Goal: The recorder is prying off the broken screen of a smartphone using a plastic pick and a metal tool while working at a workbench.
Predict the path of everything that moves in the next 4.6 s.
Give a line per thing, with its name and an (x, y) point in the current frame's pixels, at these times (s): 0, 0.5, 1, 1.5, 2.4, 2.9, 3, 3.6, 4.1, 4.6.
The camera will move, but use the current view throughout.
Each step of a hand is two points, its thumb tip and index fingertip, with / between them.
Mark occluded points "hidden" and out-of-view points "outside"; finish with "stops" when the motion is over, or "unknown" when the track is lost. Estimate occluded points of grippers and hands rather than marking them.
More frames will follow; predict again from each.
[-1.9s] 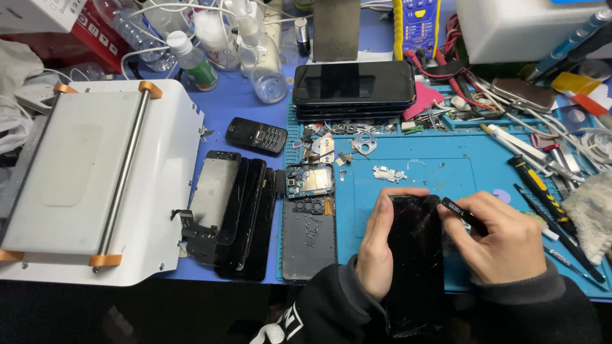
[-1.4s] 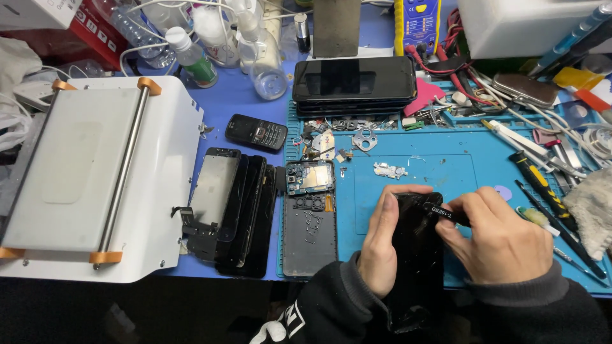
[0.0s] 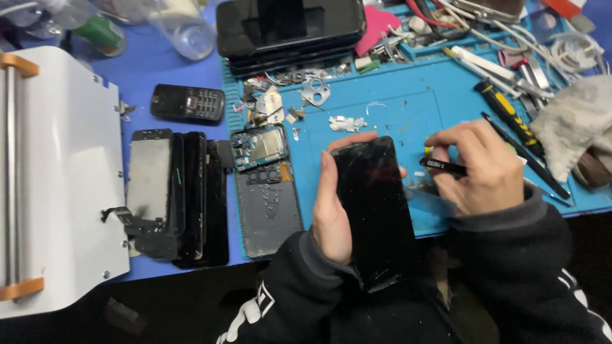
cracked black smartphone: (375, 212) (372, 212) (378, 211) (387, 209) (388, 200) (384, 204) (384, 208) (386, 209) stops
black metal tweezers: (447, 167) (440, 164) (504, 143) (528, 167) (477, 196) (500, 195) (498, 199) (487, 197) (456, 214) (468, 208)
translucent blue plastic pick: (430, 199) (429, 203) (439, 205) (449, 209) (440, 200) (442, 202) (442, 205) (445, 207) (440, 213) (441, 217)
left hand: (325, 151)/(374, 138) (315, 154)/(368, 140) (323, 153)/(373, 138) (332, 144)/(386, 139) (336, 145)/(386, 139) stops
right hand: (440, 159)/(435, 139) (430, 157)/(430, 147) (471, 147)/(485, 136) (547, 167)/(527, 151) (421, 170)/(442, 161) (450, 164)/(466, 162) (447, 161)/(472, 157) (426, 181)/(462, 168) (422, 195)/(431, 177) (413, 177)/(442, 172)

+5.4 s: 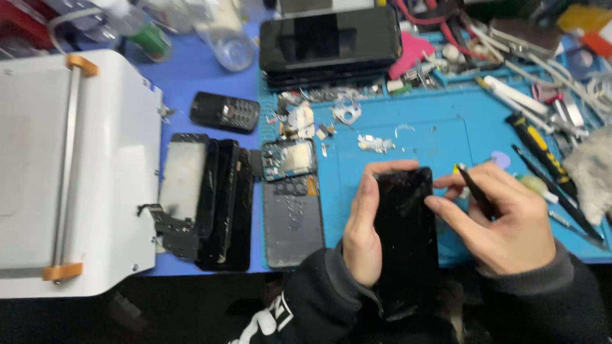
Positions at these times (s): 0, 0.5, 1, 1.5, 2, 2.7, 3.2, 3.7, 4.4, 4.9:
black metal tweezers: (478, 194) (450, 189) (441, 191) (462, 186) (458, 186) (441, 190) (488, 194) (467, 194) (450, 196) (435, 196)
left hand: (363, 175)/(410, 165) (372, 175)/(416, 169) (372, 174)/(417, 167) (370, 171)/(416, 166) (371, 172)/(416, 166) (382, 173)/(422, 167) (350, 175)/(402, 166) (365, 178)/(412, 177) (366, 180)/(411, 175) (363, 184)/(411, 178)
right hand: (436, 204)/(442, 181) (439, 196)/(443, 178) (428, 196)/(439, 181) (441, 185)/(447, 171) (442, 188)/(442, 175) (434, 197)/(445, 186) (470, 192)/(475, 181) (438, 197)/(443, 191) (438, 198)/(441, 188) (424, 205)/(443, 193)

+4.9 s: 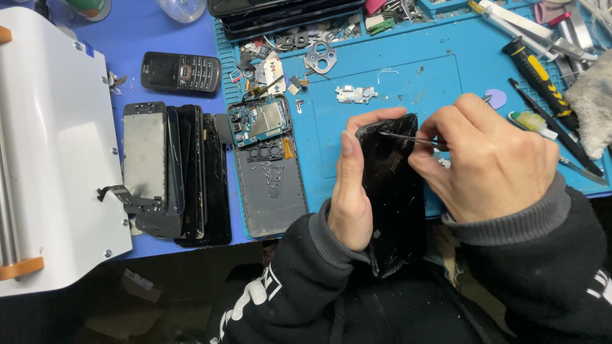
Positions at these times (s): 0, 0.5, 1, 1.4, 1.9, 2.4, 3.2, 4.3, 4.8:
black metal tweezers: (426, 141) (459, 134) (530, 134) (519, 151) (510, 176) (476, 200) (500, 170) (464, 191) (463, 196)
left hand: (342, 135)/(398, 122) (336, 129)/(391, 118) (321, 120)/(386, 112) (333, 119)/(392, 119) (332, 122)/(391, 114) (333, 123)/(390, 115) (329, 125)/(384, 116) (343, 130)/(389, 118) (331, 127)/(387, 109)
right hand: (413, 152)/(434, 137) (439, 133)/(457, 124) (547, 125)/(514, 129) (459, 134)/(491, 121) (444, 145)/(474, 140) (439, 154)/(448, 150) (450, 147)/(491, 140) (435, 155)/(432, 142) (432, 156)/(431, 147)

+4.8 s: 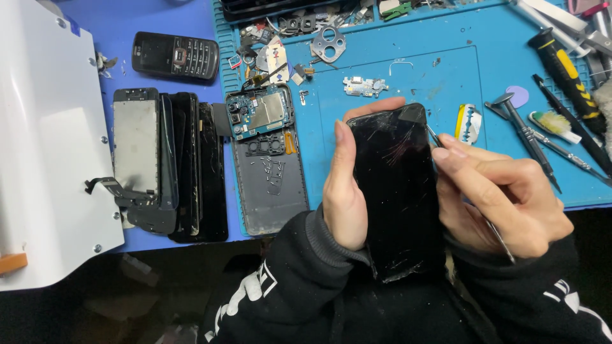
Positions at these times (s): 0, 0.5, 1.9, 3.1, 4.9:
cracked black smartphone: (398, 192) (390, 192) (381, 186) (378, 196) (374, 190)
black metal tweezers: (476, 205) (528, 177) outside hidden hidden
translucent blue plastic pick: hidden hidden (452, 188) (447, 195) (440, 181)
left hand: (334, 122)/(397, 104) (327, 118)/(387, 113) (295, 118)/(372, 108) (292, 129)/(367, 107) (282, 126)/(359, 93)
right hand: (445, 158)/(445, 150) (475, 139)/(487, 127) (603, 145)/(606, 131) (477, 164)/(511, 146) unknown

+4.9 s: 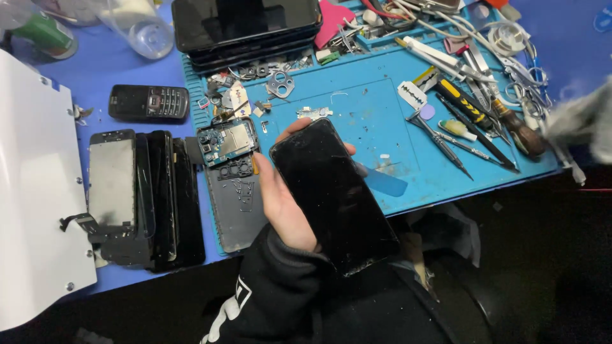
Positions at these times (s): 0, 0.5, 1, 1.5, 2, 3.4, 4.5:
stained white cloth: hidden (463, 233) (402, 213) (431, 230) (402, 203) (352, 120) (457, 204)
left hand: (253, 152)/(310, 123) (234, 169)/(295, 118) (233, 162)/(293, 124) (235, 162)/(295, 127) (236, 162)/(297, 135) (226, 170)/(291, 131) (232, 176)/(294, 141)

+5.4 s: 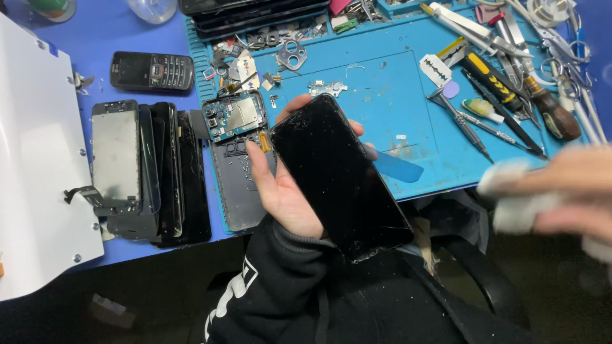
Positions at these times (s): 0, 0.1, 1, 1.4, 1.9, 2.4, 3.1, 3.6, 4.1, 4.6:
cracked black smartphone: (340, 178) (343, 178) (341, 178) (339, 177) (340, 172) (350, 170) (371, 158) (373, 159) (374, 160) (382, 160)
translucent blue plastic pick: (396, 166) (399, 168) (400, 167) (397, 165) (400, 162) (407, 160) (432, 154) (428, 138) (425, 139) (436, 134)
stained white cloth: (521, 196) (585, 104) (525, 15) stops
left hand: (248, 147)/(313, 114) (248, 143)/(312, 110) (252, 138)/(314, 105) (251, 136)/(312, 107) (252, 134)/(314, 105) (268, 120)/(332, 100) (302, 105)/(354, 94) (308, 102)/(366, 98) (313, 107)/(369, 98) (332, 102)/(381, 102)
right hand: (504, 294)/(485, 283) (474, 236)/(458, 221) (357, 96)/(357, 89) (378, 57)/(386, 53) (397, 47)/(412, 35) (462, 109)/(468, 97) (413, 156)/(415, 159) (428, 130)/(422, 138) (405, 144)/(404, 142) (413, 131)/(404, 134)

